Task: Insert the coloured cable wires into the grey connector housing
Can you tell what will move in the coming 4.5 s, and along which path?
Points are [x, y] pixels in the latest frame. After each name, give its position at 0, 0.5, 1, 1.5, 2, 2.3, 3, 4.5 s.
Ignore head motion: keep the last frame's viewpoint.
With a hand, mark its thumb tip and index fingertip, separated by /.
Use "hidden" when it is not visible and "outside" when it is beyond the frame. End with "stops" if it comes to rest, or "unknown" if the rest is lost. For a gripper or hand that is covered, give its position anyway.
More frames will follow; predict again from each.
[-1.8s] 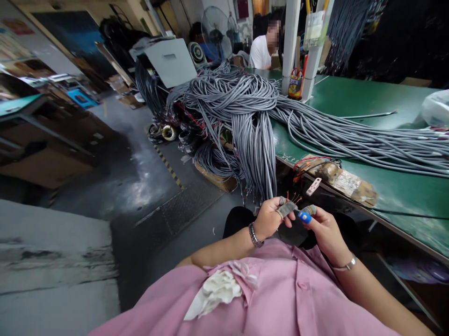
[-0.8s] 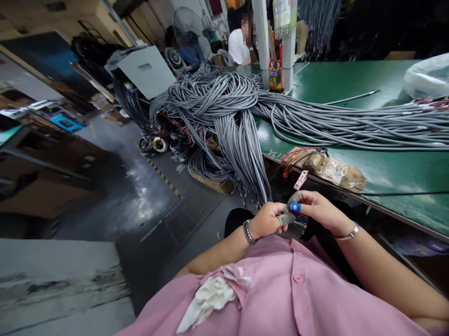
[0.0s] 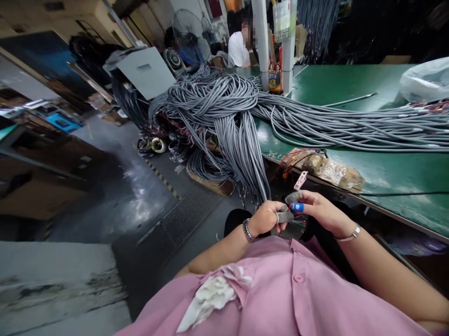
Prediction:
grey cable end with coloured wires and connector: [286, 216] [284, 213] [287, 205] [289, 197] [288, 206] [289, 203] [292, 200] [284, 201]
left hand: [295, 215]/[286, 224] [294, 211]/[285, 221] [297, 204]/[290, 210] [298, 198]/[295, 204] [295, 202]/[289, 210] [296, 200]/[292, 208] [297, 198]/[293, 205] [288, 196]/[287, 206]
right hand: [294, 208]/[290, 204] [296, 203]/[297, 203] [305, 180]/[297, 187] [311, 171]/[296, 180] [314, 172]/[298, 180] [308, 176]/[299, 183] [311, 171]/[298, 178] [310, 175]/[298, 180]

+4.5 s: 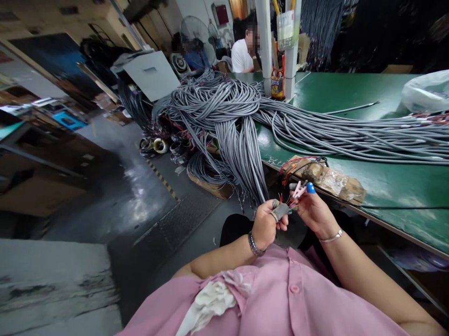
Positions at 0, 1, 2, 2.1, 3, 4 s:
left hand: [285, 207]/[284, 216] [287, 207]/[285, 216] [291, 210]/[287, 221] [292, 214]/[287, 224] [288, 211]/[286, 218] [284, 210]/[283, 218]
right hand: [309, 185]/[297, 190] [310, 183]/[299, 188] [310, 188]/[295, 200] [304, 198]/[295, 208] [297, 215]/[293, 209] [290, 206]/[288, 210]

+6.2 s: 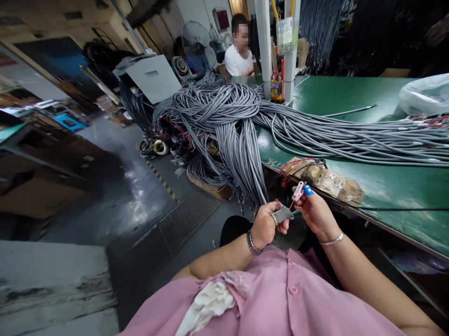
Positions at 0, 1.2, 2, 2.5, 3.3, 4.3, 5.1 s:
grey cable end with coloured wires and connector: [283, 214] [288, 225] [283, 220] [281, 216] [285, 209] [285, 208] [284, 213]
left hand: [289, 209]/[287, 219] [298, 225]/[294, 228] [294, 220]/[290, 226] [287, 211]/[285, 220] [292, 206]/[291, 211] [293, 206]/[291, 212] [291, 209]/[289, 217]
right hand: [306, 186]/[299, 192] [289, 213]/[291, 217] [287, 211]/[287, 213] [288, 206]/[290, 212] [310, 184]/[294, 191] [308, 183]/[297, 188] [309, 187]/[295, 193]

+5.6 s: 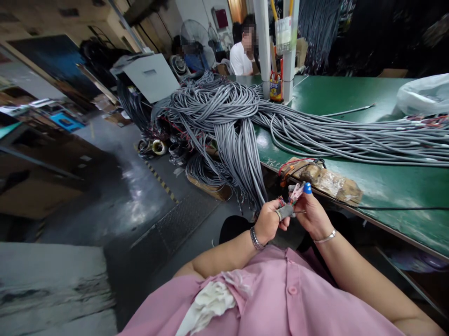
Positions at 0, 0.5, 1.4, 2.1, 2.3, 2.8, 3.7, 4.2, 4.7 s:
right hand: [306, 184]/[296, 190] [306, 186]/[296, 191] [310, 184]/[296, 189] [306, 187]/[298, 195] [306, 185]/[296, 192] [305, 184]/[296, 188] [290, 206]/[290, 209] [311, 184]/[295, 194] [301, 186]/[295, 195]

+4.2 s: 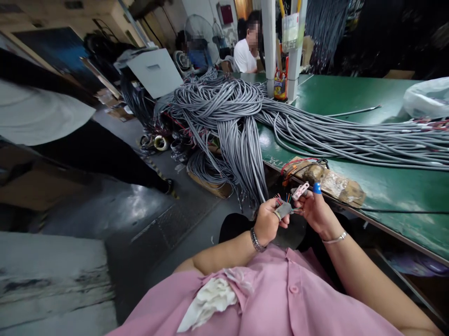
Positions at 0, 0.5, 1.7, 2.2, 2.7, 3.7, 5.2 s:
grey cable end with coloured wires and connector: [283, 209] [286, 207] [288, 224] [280, 212] [278, 214] [283, 208] [285, 207]
left hand: [290, 205]/[288, 211] [293, 203]/[290, 209] [297, 223]/[292, 228] [286, 207]/[284, 215] [285, 210]/[283, 217] [290, 203]/[287, 208] [292, 204]/[290, 211]
right hand: [315, 185]/[298, 194] [304, 186]/[298, 195] [294, 211]/[297, 215] [295, 215]/[295, 215] [296, 206]/[295, 210] [309, 183]/[297, 191] [306, 185]/[298, 188]

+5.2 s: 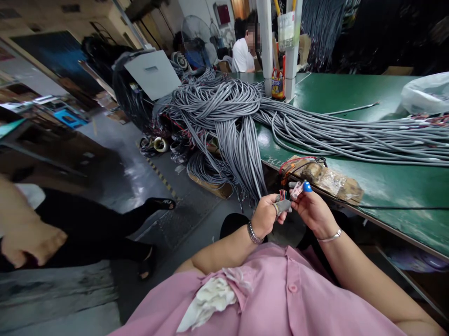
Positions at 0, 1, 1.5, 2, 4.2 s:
grey cable end with coloured wires and connector: [283, 205] [268, 207] [274, 167] hidden hidden
bundle of long grey cables: [341, 135] [341, 135] [341, 135] [333, 131] [338, 139]
left hand: [290, 202]/[288, 209] [277, 210]/[274, 209] [282, 167]/[279, 168] [274, 121]/[274, 122] [266, 126]/[270, 124]
right hand: [304, 183]/[296, 187] [345, 204]/[331, 191] [356, 167]/[351, 162] [354, 167]/[352, 164] unknown

